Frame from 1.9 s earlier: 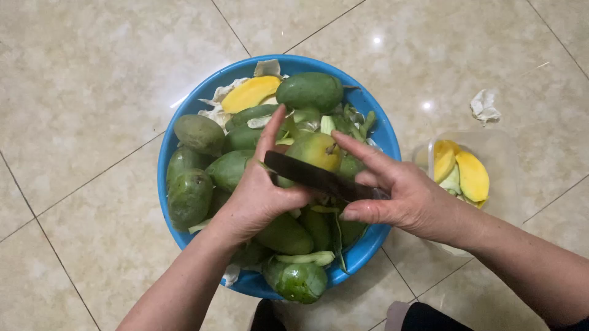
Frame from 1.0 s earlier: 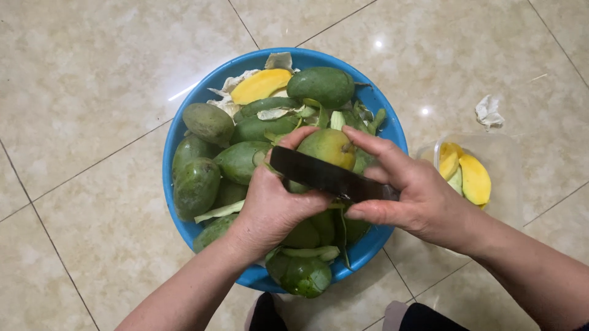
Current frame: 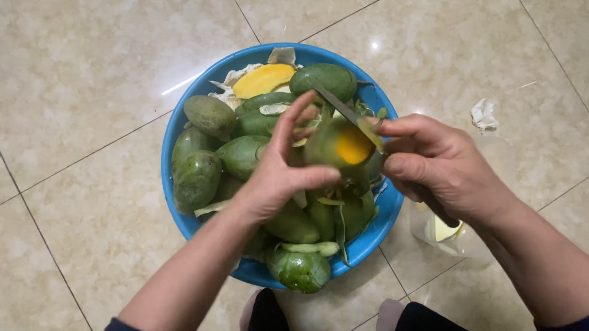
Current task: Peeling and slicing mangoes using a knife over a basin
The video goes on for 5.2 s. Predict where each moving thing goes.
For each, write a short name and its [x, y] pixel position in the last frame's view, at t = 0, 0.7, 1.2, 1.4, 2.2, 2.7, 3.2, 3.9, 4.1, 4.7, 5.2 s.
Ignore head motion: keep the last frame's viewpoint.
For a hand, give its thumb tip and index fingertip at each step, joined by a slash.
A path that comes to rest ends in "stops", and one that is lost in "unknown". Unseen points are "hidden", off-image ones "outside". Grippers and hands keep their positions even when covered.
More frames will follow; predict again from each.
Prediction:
green mango with yellow flesh: [338, 147] [346, 138] [337, 136] [339, 154] [347, 158] [357, 164] [332, 139] [336, 133] [336, 129] [342, 154] [328, 153]
dark-bladed knife: [366, 129] [365, 170] [362, 166] [362, 157] [351, 131] [374, 110] [409, 108] [355, 173] [349, 164] [358, 151] [362, 157]
left hand: [337, 180]/[313, 93] [321, 108]/[342, 111] [308, 106]/[326, 107] [312, 112]/[327, 106] [328, 122]/[347, 113] [339, 132]/[363, 131] [313, 117]/[336, 121] [308, 117]/[330, 118] [309, 114]/[335, 118] [316, 117]/[333, 107] [310, 121]/[331, 109]
right hand: [394, 163]/[380, 130] [365, 194]/[365, 141] [367, 194]/[361, 134] [370, 188]/[358, 144] [382, 171]/[368, 130] [398, 146]/[382, 100] [407, 135]/[414, 72] [357, 198]/[350, 143] [357, 189]/[352, 146] [363, 182]/[362, 119] [392, 194]/[373, 130]

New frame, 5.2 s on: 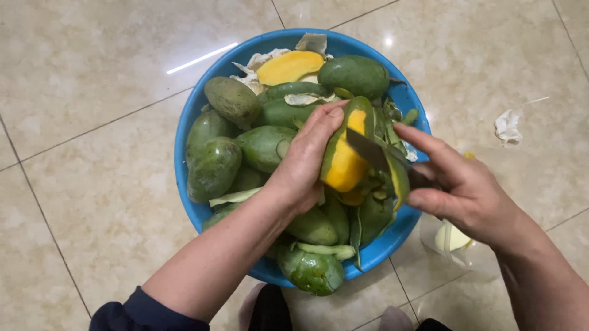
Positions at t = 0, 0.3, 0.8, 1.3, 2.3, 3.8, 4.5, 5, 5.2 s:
green mango with yellow flesh: [347, 152] [347, 155] [360, 163] [337, 148] [374, 185] [349, 132] [347, 154] [350, 160] [360, 178]
dark-bladed knife: [382, 159] [377, 155] [408, 127] [393, 164] [446, 189] [373, 166] [381, 156] [392, 148] [378, 130]
left hand: [335, 116]/[355, 105] [333, 111]/[352, 101] [354, 124]/[372, 117] [328, 108]/[349, 102] [375, 149]/[396, 144] [330, 116]/[344, 98] [334, 125]/[349, 100] [343, 131]/[363, 109] [358, 148]/[383, 137]
right hand: [410, 201]/[397, 132] [392, 192]/[388, 129] [424, 154]/[403, 101] [396, 190]/[394, 131] [397, 129]/[383, 94] [373, 194]/[377, 130] [384, 182]/[379, 128] [397, 175]/[391, 124] [397, 157]/[378, 123]

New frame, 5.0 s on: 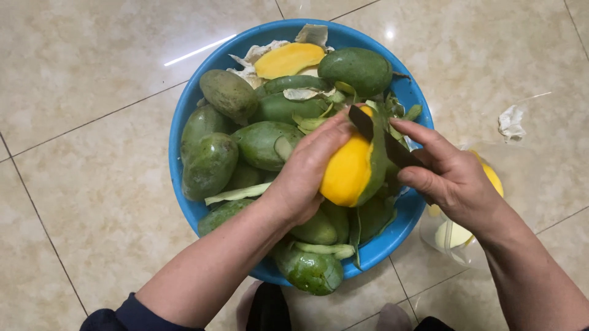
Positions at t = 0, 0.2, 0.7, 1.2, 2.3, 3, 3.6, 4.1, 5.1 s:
green mango with yellow flesh: [352, 163] [363, 182] [373, 188] [344, 140] [344, 154] [340, 149] [389, 203] [336, 141] [340, 132]
dark-bladed knife: [396, 150] [382, 131] [411, 114] [382, 197] [378, 162] [388, 145] [370, 124] [405, 198] [379, 179]
left hand: [345, 133]/[366, 109] [361, 151]/[386, 139] [375, 162]/[382, 154] [325, 116]/[350, 118] [335, 122]/[345, 91] [326, 121]/[336, 105] [380, 174]/[408, 167] [317, 112]/[343, 113] [313, 117]/[329, 104]
right hand: [401, 178]/[395, 125] [401, 160]/[381, 124] [427, 148]/[412, 118] [384, 234]/[381, 154] [378, 188]/[380, 125] [395, 173]/[391, 123] [408, 153]/[397, 124] [410, 235]/[402, 153] [382, 211]/[378, 136]

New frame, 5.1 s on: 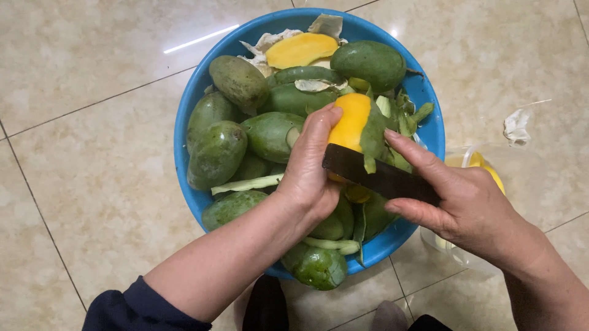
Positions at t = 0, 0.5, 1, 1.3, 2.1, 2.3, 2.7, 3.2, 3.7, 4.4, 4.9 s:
green mango with yellow flesh: [354, 131] [354, 144] [366, 153] [357, 148] [362, 155] [353, 148] [354, 143] [363, 136] [365, 127] [378, 159] [391, 168]
dark-bladed knife: [391, 181] [375, 150] [401, 140] [404, 150] [447, 140] [462, 153] [412, 207] [387, 175] [391, 127] [405, 137] [468, 189]
left hand: [330, 115]/[344, 103] [331, 121]/[339, 103] [350, 127]/[354, 107] [342, 125]/[351, 109] [349, 122]/[377, 120] [336, 117]/[357, 115] [335, 111]/[358, 113] [343, 113]/[359, 112] [344, 88]/[364, 91] [363, 133]/[367, 125] [375, 144]/[385, 132]
right hand: [393, 214]/[393, 138] [370, 180]/[384, 111] [398, 168]/[400, 111] [414, 173]/[401, 124] [447, 168]/[468, 101] [458, 178]/[474, 112] [419, 246]/[416, 162] [387, 204]/[393, 128] [388, 155]/[397, 89] [407, 167]/[406, 115] [430, 138]/[405, 110]

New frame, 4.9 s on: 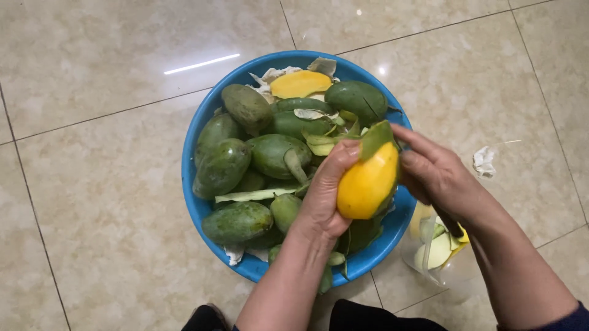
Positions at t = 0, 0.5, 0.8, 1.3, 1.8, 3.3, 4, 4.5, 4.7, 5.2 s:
green mango with yellow flesh: [369, 177] [343, 150] [347, 151] [356, 146] [350, 166] [377, 205] [342, 182] [334, 173] [327, 161] [333, 157]
dark-bladed knife: [433, 198] [405, 192] [398, 204] [382, 180] [365, 157] [398, 163] [395, 183] [435, 200] [375, 185] [369, 202]
left hand: [356, 154]/[366, 145] [322, 126]/[341, 122] [328, 130]/[346, 129] [337, 134]/[351, 128] [332, 144]/[347, 138] [368, 206]/[376, 179] [342, 189]/[342, 158] [327, 162]/[340, 118] [307, 136]/[330, 124] [314, 132]/[329, 128]
right hand: [402, 153]/[383, 129] [409, 220]/[402, 158] [396, 229]/[399, 168] [378, 204]/[386, 146] [370, 185]/[368, 132] [411, 164]/[362, 159] [404, 204]/[382, 159] [411, 142]/[388, 110] [389, 211]/[373, 156] [374, 228]/[379, 167]

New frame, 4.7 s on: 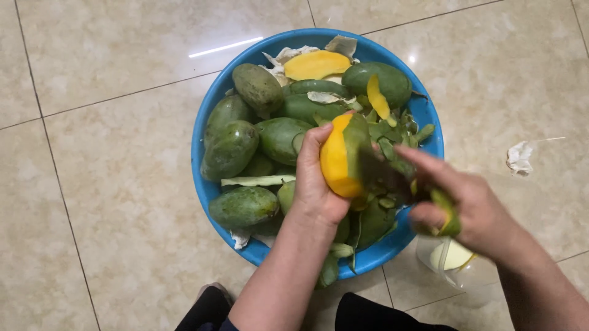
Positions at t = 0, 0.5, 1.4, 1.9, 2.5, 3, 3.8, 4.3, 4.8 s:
green mango with yellow flesh: [346, 154] [353, 151] [358, 164] [369, 170] [333, 157] [333, 141] [357, 153] [350, 148] [355, 158]
dark-bladed knife: [398, 182] [390, 199] [378, 163] [388, 140] [407, 161] [387, 187] [401, 166] [391, 181] [371, 158]
left hand: [326, 128]/[351, 116] [333, 124]/[349, 121] [335, 138]/[345, 135] [354, 157]/[361, 136] [303, 128]/[348, 121] [304, 112]/[324, 109] [337, 125]/[352, 117] [328, 127]/[333, 130] [331, 131]/[339, 128]
right hand: [412, 210]/[396, 151] [394, 227]/[402, 163] [384, 185]/[384, 135] [393, 160]/[379, 120] [425, 123]/[365, 141] [395, 218]/[395, 146] [411, 191]/[404, 129] [393, 210]/[391, 149] [380, 186]/[377, 130]

